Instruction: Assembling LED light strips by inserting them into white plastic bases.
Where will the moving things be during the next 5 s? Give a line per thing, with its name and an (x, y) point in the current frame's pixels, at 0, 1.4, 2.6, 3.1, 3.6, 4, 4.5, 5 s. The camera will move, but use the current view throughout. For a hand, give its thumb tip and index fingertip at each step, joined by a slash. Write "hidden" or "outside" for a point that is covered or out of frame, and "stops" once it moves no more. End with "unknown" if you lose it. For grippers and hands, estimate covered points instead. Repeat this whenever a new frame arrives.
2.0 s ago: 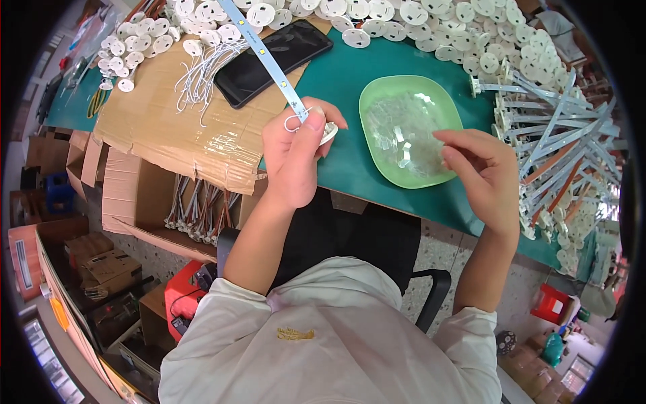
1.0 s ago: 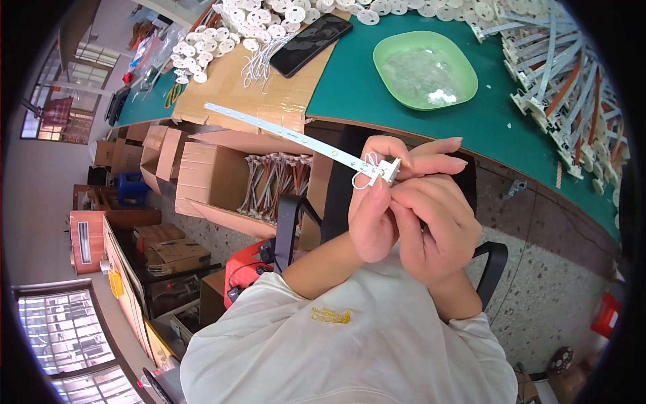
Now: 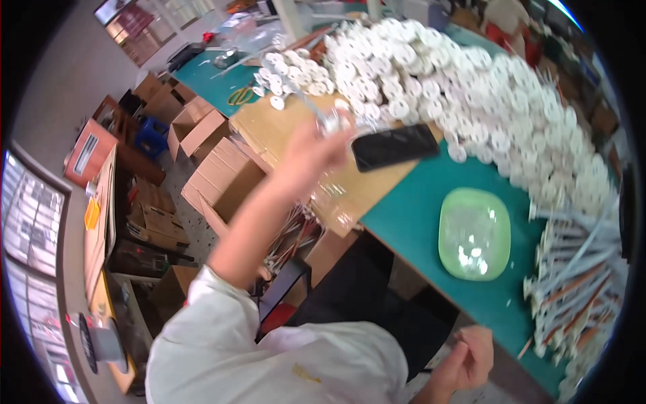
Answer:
LED strip with round white base: hidden (545, 266) (433, 283) (428, 259) (419, 251) (383, 157) (402, 176) (388, 138)
left hand: (341, 128)/(343, 121) (431, 341)/(439, 331) (393, 319)/(419, 304) (369, 312)/(399, 316) (363, 332)/(396, 310) (350, 212)/(393, 195) (395, 244)/(414, 224) (417, 186)/(414, 175)
right hand: (459, 341)/(462, 336) (494, 306)/(523, 295) (392, 344)/(401, 336) (372, 336)/(375, 332) (383, 338)/(380, 336) (474, 258)/(481, 250) (467, 249)/(470, 241) (471, 251)/(473, 243)

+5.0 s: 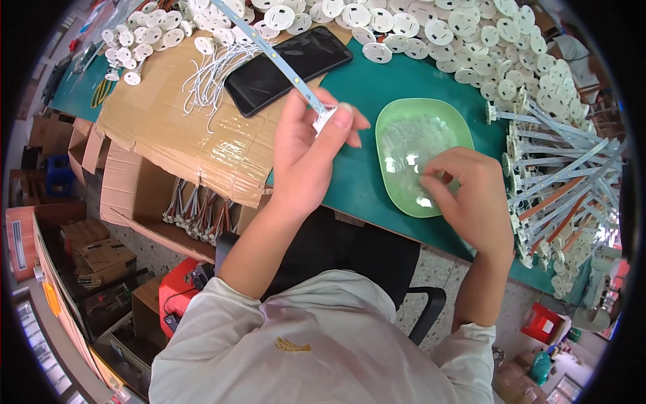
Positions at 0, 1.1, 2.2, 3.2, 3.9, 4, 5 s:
LED strip with round white base: (278, 61) (242, 125) (286, 230) (279, 266) (328, 302) (320, 303) (290, 285)
small clear plastic tab: hidden (453, 205) (450, 264) hidden hidden hidden hidden
left hand: (339, 117)/(331, 101) (339, 198)/(337, 175) (342, 303)/(367, 286) (310, 321)/(370, 317) (352, 357)/(390, 330) (351, 353)/(388, 327) (315, 345)/(367, 308)
right hand: (433, 179)/(433, 169) (459, 207)/(456, 200) (453, 275)/(449, 259) (362, 316)/(370, 322) (379, 342)/(383, 345) (380, 337)/(384, 341) (358, 321)/(360, 326)

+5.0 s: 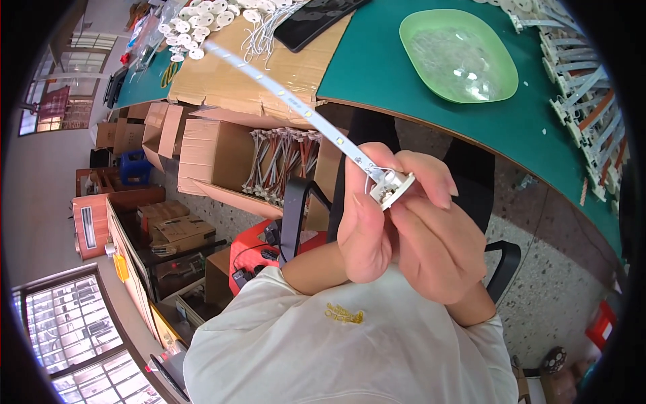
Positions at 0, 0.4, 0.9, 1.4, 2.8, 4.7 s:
LED strip with round white base: (308, 114) (323, 119) (320, 116) (301, 124) (321, 197) (328, 179)
left hand: (342, 204)/(399, 160) (344, 199)/(404, 165) (360, 199)/(400, 169) (362, 186)/(394, 149) (402, 231)/(410, 167) (407, 252)/(427, 180)
right hand: (406, 211)/(404, 207) (410, 205)/(415, 204) (405, 206)/(406, 202) (398, 187)/(397, 183) (425, 225)/(427, 220) (428, 228)/(430, 222)

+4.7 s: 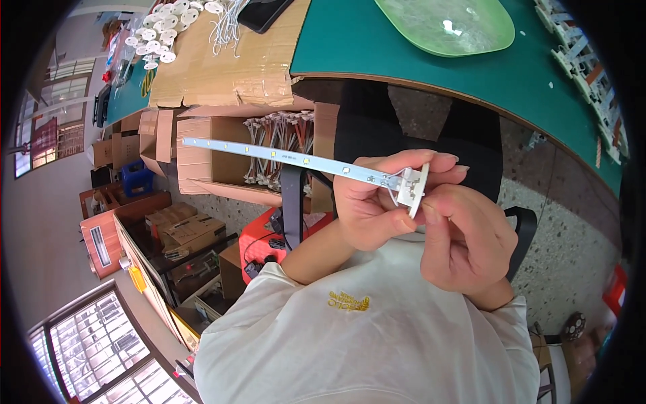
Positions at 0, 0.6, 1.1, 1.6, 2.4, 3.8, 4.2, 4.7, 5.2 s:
LED strip with round white base: (308, 162) (299, 149) (292, 149) (291, 171) (291, 164) (292, 160) (287, 161) (298, 158) (297, 164)
small clear plastic tab: hidden (425, 228) (422, 236) (372, 233) hidden hidden hidden hidden hidden
left hand: (410, 236)/(425, 147) (285, 232)/(340, 140) (273, 215)/(318, 134) (319, 270)/(345, 168) (331, 265)/(355, 179) (353, 223)/(371, 138) unknown
right hand: (434, 204)/(434, 198) (453, 224)/(453, 223) (451, 234)/(449, 236) (391, 224)/(395, 230) (393, 215)/(390, 216) (394, 190)/(394, 181) (397, 170)/(391, 162) (399, 169)/(396, 162) (397, 164)/(400, 157)

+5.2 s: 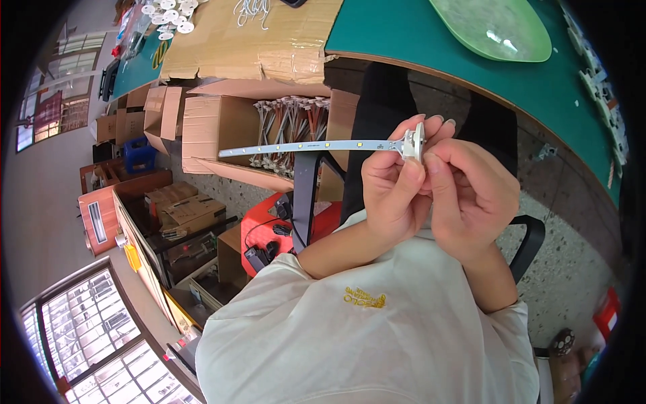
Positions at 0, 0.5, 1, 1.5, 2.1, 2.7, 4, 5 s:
LED strip with round white base: (329, 144) (161, 49) outside hidden hidden hidden hidden hidden
left hand: (412, 165)/(416, 112) (180, 42)/(180, 50) (158, 4)/(144, 9) outside outside (311, 4)/(327, 11) unknown
right hand: (432, 156)/(437, 149) (556, 98)/(555, 95) (577, 80)/(577, 92) (559, 76)/(560, 85) (562, 74)/(565, 82) unknown

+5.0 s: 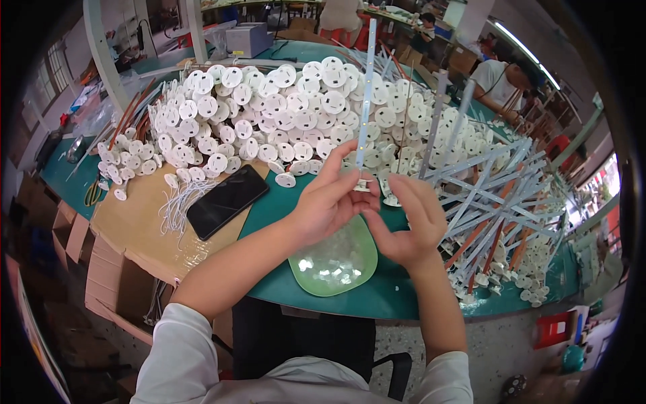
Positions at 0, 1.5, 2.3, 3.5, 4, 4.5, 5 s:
LED strip with round white base: (365, 111) (311, 121) hidden (202, 222) (210, 211) (209, 211) (182, 243)
left hand: (353, 169)/(364, 147) (337, 172)/(348, 137) (327, 146)/(330, 113) (284, 266)/(275, 236) (282, 269)/(277, 239) (282, 269)/(278, 239) (253, 285)/(246, 248)
right hand: (378, 202)/(394, 178) (368, 211)/(372, 198) (346, 264)/(342, 256) (324, 256)/(319, 248) (327, 245)/(320, 238) (328, 250)/(323, 245) (343, 259)/(340, 260)

